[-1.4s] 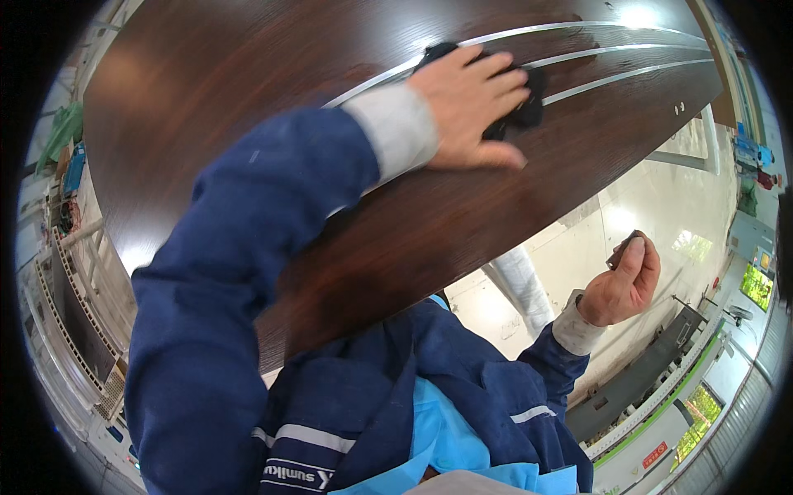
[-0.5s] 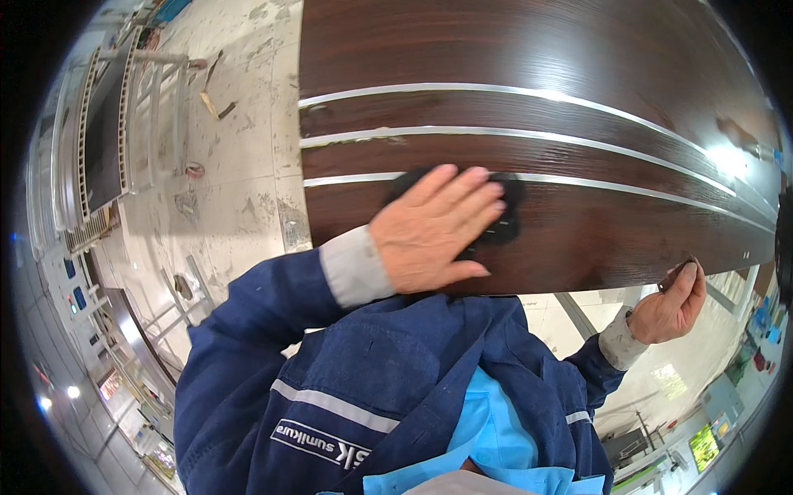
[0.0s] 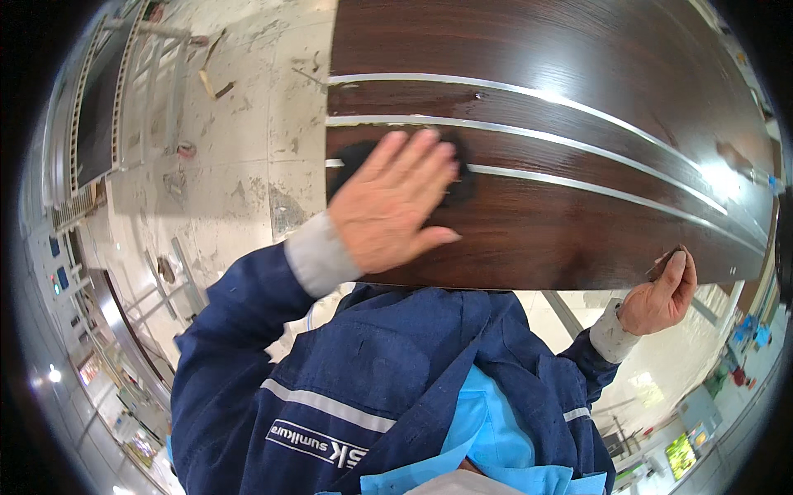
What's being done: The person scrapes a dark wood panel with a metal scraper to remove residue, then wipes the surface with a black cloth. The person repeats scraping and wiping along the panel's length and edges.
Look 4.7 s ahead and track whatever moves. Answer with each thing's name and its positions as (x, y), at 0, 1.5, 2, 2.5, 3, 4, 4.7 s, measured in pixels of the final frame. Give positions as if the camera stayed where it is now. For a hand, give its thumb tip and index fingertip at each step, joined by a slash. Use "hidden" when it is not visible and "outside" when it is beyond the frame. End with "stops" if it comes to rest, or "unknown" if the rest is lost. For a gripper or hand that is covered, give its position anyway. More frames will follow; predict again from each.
black cloth: (415, 167) (471, 89) (545, 110) (522, 141) (526, 144) hidden (527, 140)
small metal scraper blade: (663, 264) (521, 335) (478, 198) (446, 150) (445, 154) (451, 152) (432, 152)
left hand: (449, 238)/(444, 166) (462, 82)/(470, 65) (542, 116)/(556, 97) (513, 151)/(563, 131) (513, 155)/(569, 130) unknown
right hand: (682, 260)/(683, 252) (550, 321)/(561, 306) (474, 213)/(487, 206) (440, 166)/(451, 159) (442, 167)/(453, 160) (442, 170)/(451, 163) (425, 169)/(434, 158)

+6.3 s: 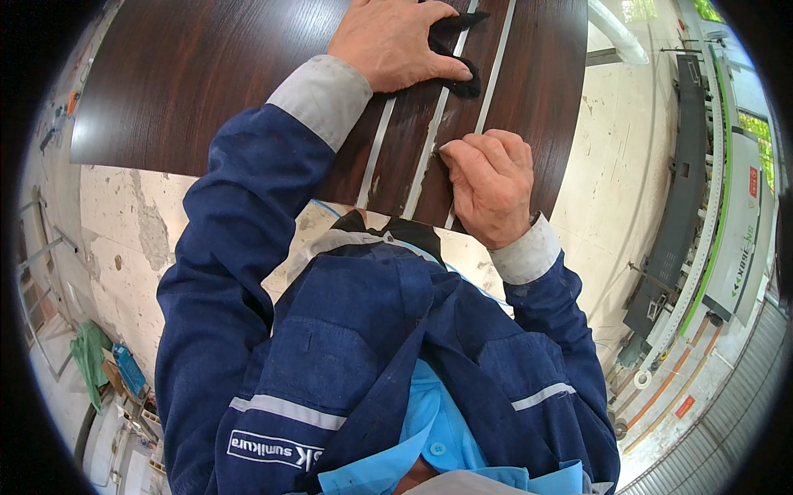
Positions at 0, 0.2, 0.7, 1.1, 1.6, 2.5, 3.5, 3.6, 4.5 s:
black cloth: (447, 42) (445, 43) (441, 32) (445, 27) (447, 24) (445, 23) (442, 25) (443, 24) hidden
small metal scraper blade: (440, 152) (439, 148) (435, 139) (445, 122) (441, 133) (448, 107) (447, 105) (446, 112) (451, 105)
left hand: (466, 67)/(444, 7) (460, 63)/(439, 4) (458, 47)/outside (451, 33)/outside (453, 34)/(440, 1) (449, 36)/(436, 0) stops
right hand: (453, 158)/(449, 147) (452, 154)/(449, 144) (449, 145)/(445, 136) (457, 129)/(455, 119) (454, 137)/(450, 128) (460, 118)/(458, 108) (462, 112)/(457, 104) (459, 116)/(455, 108) (466, 110)/(461, 102)

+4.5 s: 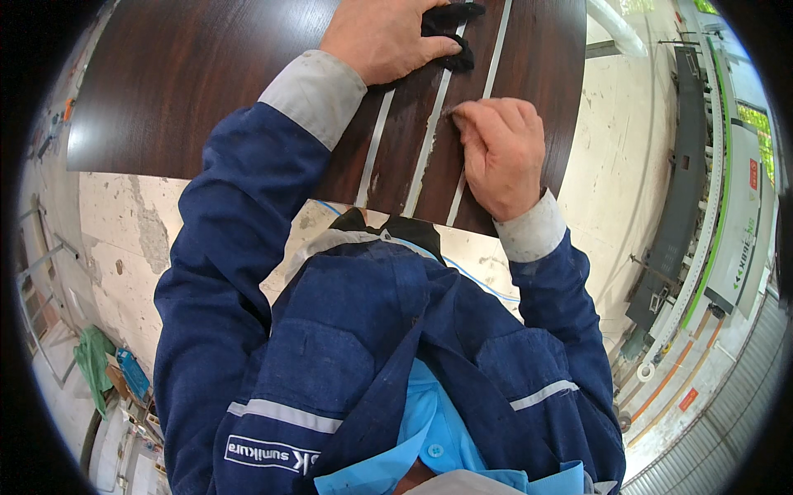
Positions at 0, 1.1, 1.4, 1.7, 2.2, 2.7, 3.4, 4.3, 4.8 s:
small metal scraper blade: (450, 113) (438, 147) (439, 150) (438, 144) (431, 157) (437, 152) (432, 157) (436, 156) (437, 143)
right hand: (466, 118)/(460, 109) (450, 155)/(445, 144) (451, 155)/(449, 145) (451, 152)/(447, 141) (448, 167)/(441, 156) (451, 159)/(446, 150) (446, 162)/(441, 153) (447, 162)/(444, 151) (451, 155)/(447, 141)

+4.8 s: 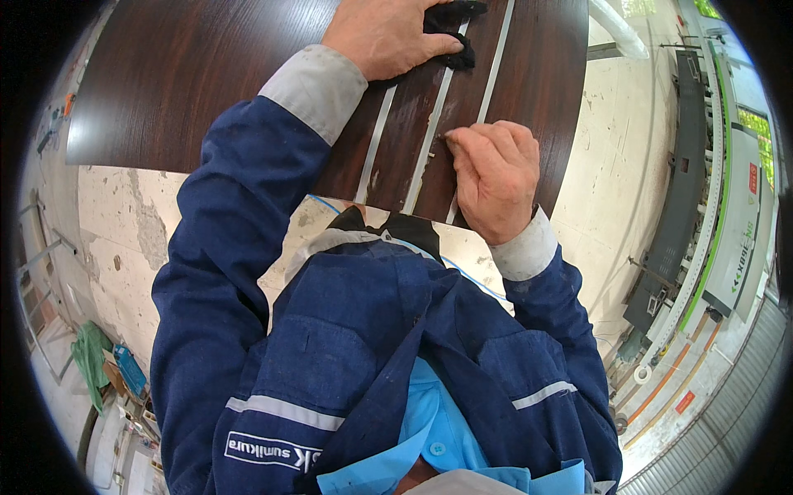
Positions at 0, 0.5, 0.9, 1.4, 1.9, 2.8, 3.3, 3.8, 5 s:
black cloth: (446, 22) (447, 24) (447, 23) (448, 23) (446, 24) (444, 25) (453, 23) (441, 97) (270, 241)
small metal scraper blade: (442, 137) (436, 163) (434, 164) (432, 173) (426, 185) (420, 203) (430, 208) (496, 134) (302, 222)
left hand: (451, 35)/outside (453, 35)/outside (452, 35)/outside (454, 37)/(438, 3) (452, 37)/(435, 1) (450, 40)/(433, 5) (456, 28)/(445, 1) (466, 116)/(446, 87) (302, 240)/(288, 213)
right hand: (456, 150)/(452, 136) (450, 168)/(446, 160) (447, 172)/(443, 162) (447, 182)/(441, 170) (442, 193)/(434, 183) (435, 212)/(427, 202) (445, 213)/(441, 202) (498, 145)/(492, 137) (320, 223)/(308, 215)

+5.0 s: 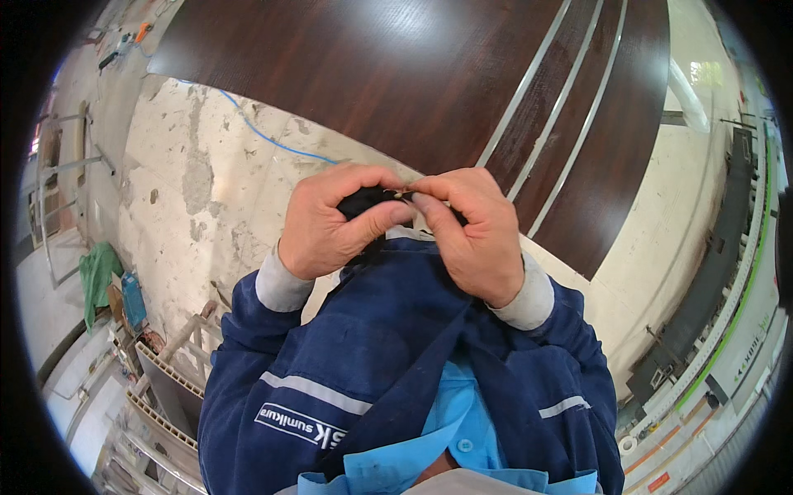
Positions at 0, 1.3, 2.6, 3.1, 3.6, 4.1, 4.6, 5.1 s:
black cloth: (367, 204) (367, 81) (368, 84) (371, 85) (378, 79) stops
small metal scraper blade: (408, 196) (522, 188) (512, 207) (525, 181) (555, 135) (553, 146) (569, 102) (539, 158)
left hand: (400, 212)/(392, 185) (376, 32)/(362, 34) (376, 40)/(361, 34) (383, 42)/(365, 33) (387, 41)/(370, 34) stops
right hand: (424, 201)/(415, 191) (527, 199)/(530, 187) (518, 223)/(520, 211) (532, 191)/(533, 183) (561, 144)/(560, 137) (562, 146)/(560, 139) (575, 110)/(573, 103) (546, 166)/(547, 158)

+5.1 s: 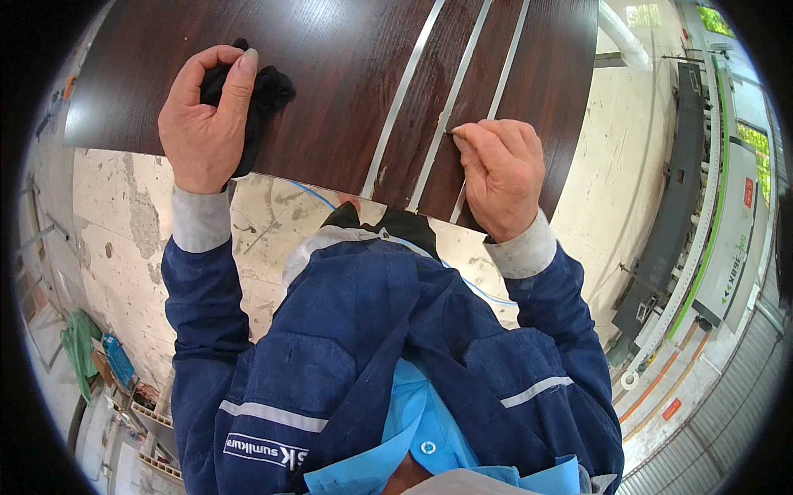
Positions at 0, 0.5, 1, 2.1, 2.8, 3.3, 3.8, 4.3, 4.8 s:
black cloth: (255, 97) (259, 93) (261, 94) (399, 285) (173, 167) (385, 28) (378, 42) (373, 56) hidden
small metal scraper blade: (451, 132) (439, 168) (426, 206) (425, 261) (482, 292) (412, 225) (392, 177) (395, 170) (390, 191)
left hand: (251, 59)/(240, 54) (254, 58)/(243, 51) (255, 58)/(244, 50) (412, 293)/(411, 261) (168, 86)/(156, 66) (420, 45)/(380, 24) (452, 12)/(423, 0) (452, 17)/outside (454, 19)/outside
right hand: (461, 139)/(460, 131) (449, 178)/(448, 167) (438, 215)/(436, 203) (435, 273)/(435, 262) (484, 296)/(484, 285) (423, 234)/(424, 223) (403, 191)/(403, 176) (408, 187)/(402, 172) (407, 203)/(397, 189)

